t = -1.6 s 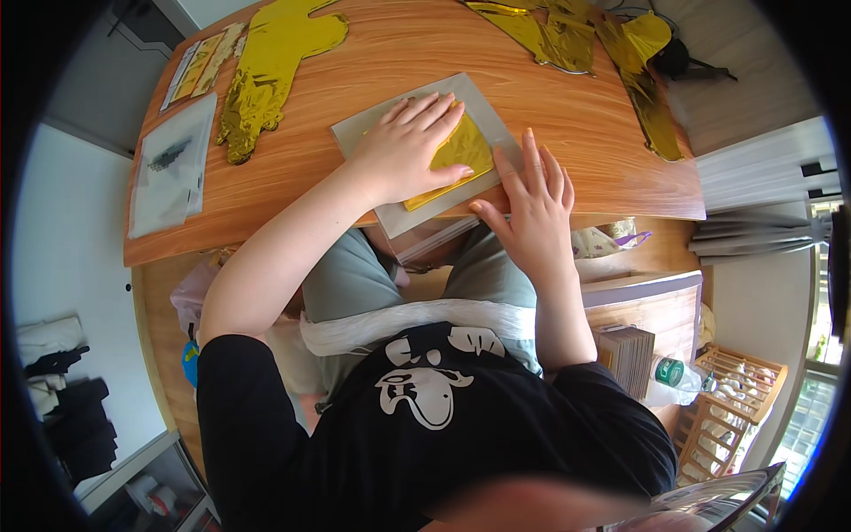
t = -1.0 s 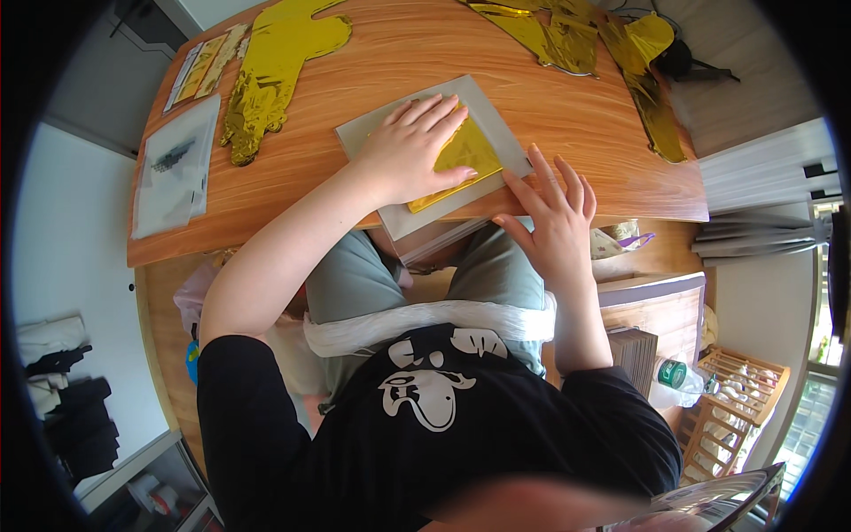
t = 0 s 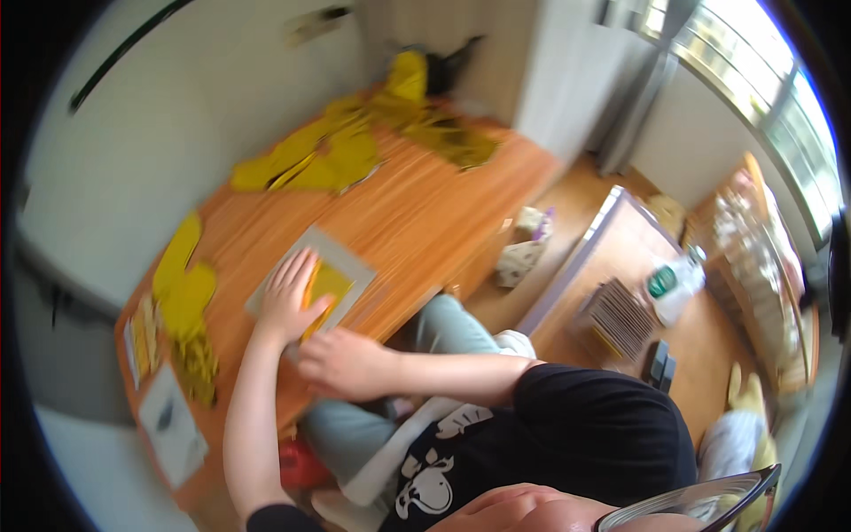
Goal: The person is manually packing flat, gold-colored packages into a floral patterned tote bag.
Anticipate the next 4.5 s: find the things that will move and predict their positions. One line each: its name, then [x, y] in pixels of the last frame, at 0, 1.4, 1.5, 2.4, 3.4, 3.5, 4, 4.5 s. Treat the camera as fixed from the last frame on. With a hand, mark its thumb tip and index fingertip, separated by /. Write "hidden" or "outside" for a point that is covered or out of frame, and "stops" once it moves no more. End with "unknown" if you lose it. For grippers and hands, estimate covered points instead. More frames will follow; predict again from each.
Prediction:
gold foil package with grey card backing: [316, 285] [322, 289] [321, 291] [336, 328] [331, 345] [330, 346] [316, 358] [323, 354]
left hand: [325, 297]/[313, 252] [340, 296]/[316, 246] [343, 297]/[317, 246] [357, 349]/[337, 280] [347, 413]/[331, 398] [343, 411]/[330, 400] [327, 425]/[316, 416] [336, 425]/[319, 411]
right hand: [317, 387]/[316, 369] [398, 335]/[393, 329] [450, 295]/[449, 288] [405, 338]/[393, 325] [410, 343]/[398, 333] [411, 346]/[399, 335] [425, 349]/[403, 310] [404, 346]/[397, 340]

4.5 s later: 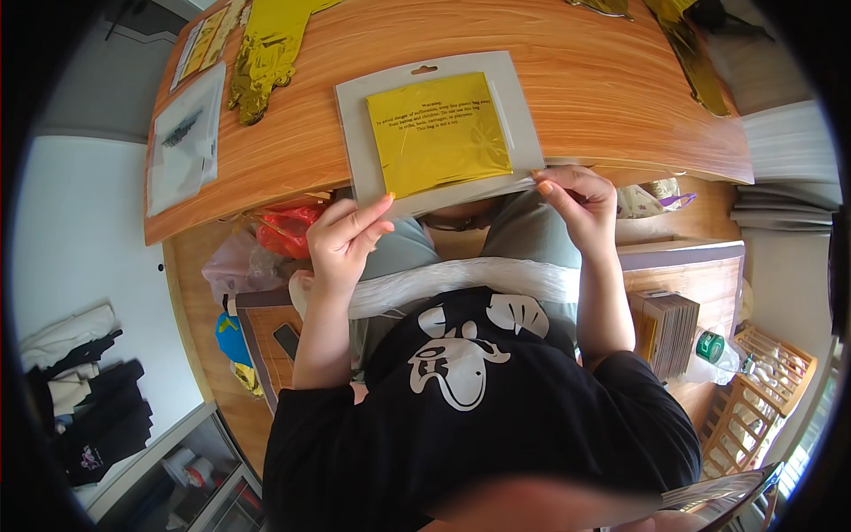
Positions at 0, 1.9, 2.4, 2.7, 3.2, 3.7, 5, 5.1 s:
gold foil package with grey card backing: [437, 133] [443, 137] [444, 153] [447, 156] [448, 162] [456, 169] [528, 269] [538, 300]
left hand: [390, 224]/[384, 196] [372, 205]/[368, 180] [366, 214]/[360, 191] [366, 214]/[359, 190] [366, 220]/[364, 192] [337, 233]/[365, 185] [448, 275]/[447, 282] [474, 297]/[472, 294]
right hand: [537, 190]/[533, 179] [538, 195]/[550, 193] [537, 213]/[540, 191] [539, 218]/[535, 202] [543, 214]/[537, 208] [551, 212]/[547, 210] [582, 277]/[627, 241] [573, 295]/[604, 258]

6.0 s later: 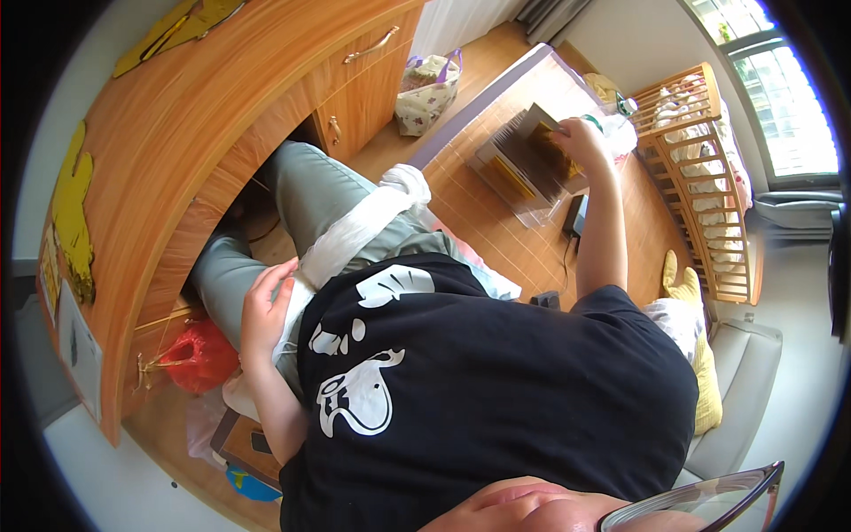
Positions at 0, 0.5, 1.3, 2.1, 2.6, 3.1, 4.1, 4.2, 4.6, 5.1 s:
gold foil package with grey card backing: [548, 146] [539, 137] [539, 128] hidden hidden hidden hidden hidden hidden hidden
thin clear plastic strip: hidden hidden hidden hidden [280, 246] [182, 344] hidden hidden hidden hidden
left hand: [290, 278]/[293, 261] [292, 288]/[294, 271] [307, 272]/[305, 252] [320, 256]/[312, 240] [254, 260]/[259, 257] [184, 341]/[183, 344] [191, 351]/[187, 351] [194, 359]/[191, 359] stops
right hand: [554, 136]/[561, 131] [524, 125]/[537, 135] [519, 124]/[527, 119] [292, 230]/[273, 239] [292, 236]/[281, 238] [293, 249]/[294, 260] [299, 253]/[297, 260] [297, 251]/[296, 259] [307, 193]/[307, 201] [419, 90]/[435, 90]

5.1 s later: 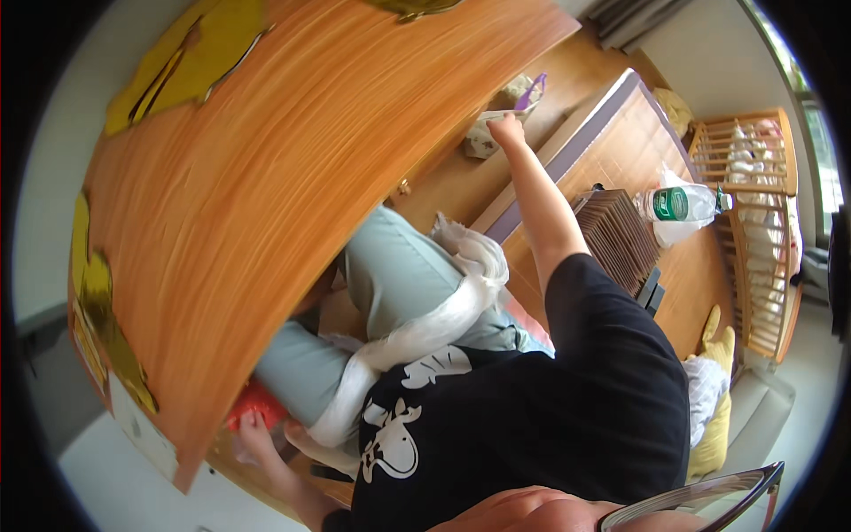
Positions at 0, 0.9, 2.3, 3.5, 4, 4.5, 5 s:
floral tote bag with purple handles: [503, 117] hidden [624, 41] [95, 331] [118, 281] [122, 307] [117, 357]
stack of gold foil packages: [609, 242] [609, 242] [609, 242] [609, 242] [609, 242] [593, 238] [591, 241]
left hand: [256, 417]/[251, 416] [264, 431]/[251, 418] [316, 408]/[211, 393] [225, 393]/[124, 460] [159, 417]/[87, 427] [167, 413]/[96, 416] [197, 463]/[104, 480]
right hand: [483, 125]/[499, 123] [476, 75]/[473, 81] unknown

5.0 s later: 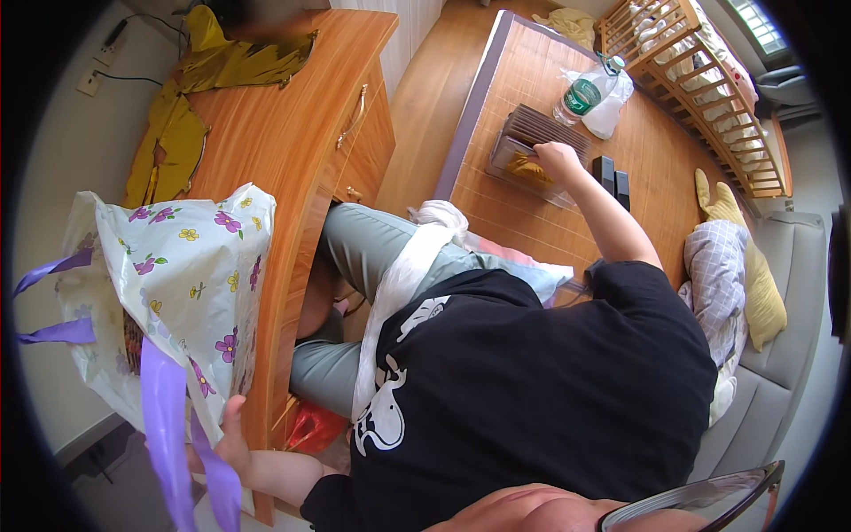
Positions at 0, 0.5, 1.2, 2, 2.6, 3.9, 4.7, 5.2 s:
floral tote bag with purple handles: [173, 313] [155, 313] [155, 313] [155, 313] [155, 313] [184, 322] stops
stack of gold foil packages: [535, 160] [538, 156] [433, 197] [413, 272] [395, 345] [67, 269] [97, 291] [144, 283]
left hand: [233, 395]/[158, 416] [293, 395]/[309, 462] [379, 242]/[383, 206] [340, 261]/[361, 218] [326, 346]/[371, 312] [154, 334]/[159, 321] [172, 336]/[158, 304] [182, 351]/[164, 319]
right hand: [527, 161]/[541, 158] [548, 146]/[556, 147] [455, 141]/[454, 155] [466, 216]/[414, 173] [435, 259]/[409, 259] unknown

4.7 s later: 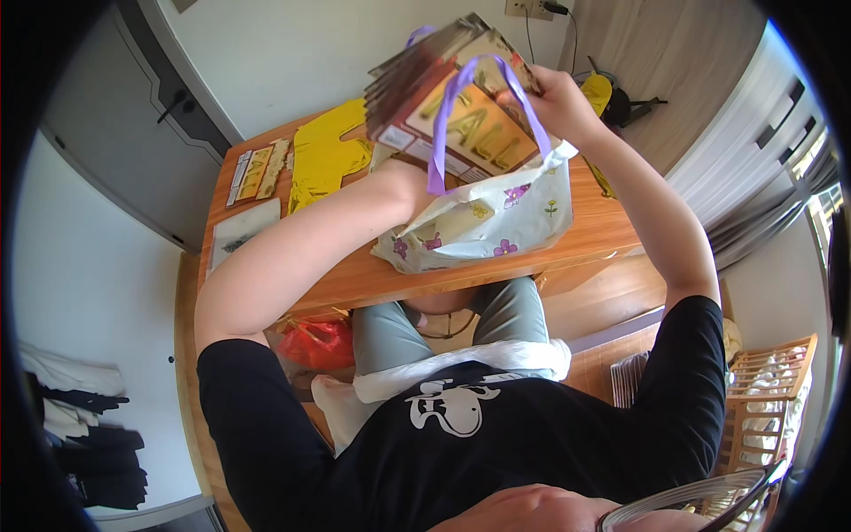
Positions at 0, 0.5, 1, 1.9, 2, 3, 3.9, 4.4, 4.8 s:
floral tote bag with purple handles: [476, 206] [467, 204] [472, 190] [459, 189] [457, 190] [456, 187] [459, 185] [470, 199] [477, 197]
stack of gold foil packages: [459, 104] [492, 157] [461, 165] [460, 225] [458, 226] [457, 223] [466, 220] [496, 222] [495, 231]
left hand: [451, 190]/[455, 167] [406, 196]/[415, 169] [390, 200]/[382, 149] [411, 231]/[393, 194] [411, 226]/[396, 192] [378, 203]/[387, 184] [412, 205]/[417, 184] [392, 208]/[397, 191] [439, 317]/[424, 261]
right hand: [504, 95]/[505, 88] [550, 157]/[542, 135] [489, 168]/[477, 144] [421, 233]/[402, 164] [420, 233]/[401, 164] [420, 233]/[411, 153] [463, 215]/[426, 162] [538, 297]/[515, 257] [593, 291]/[586, 279]

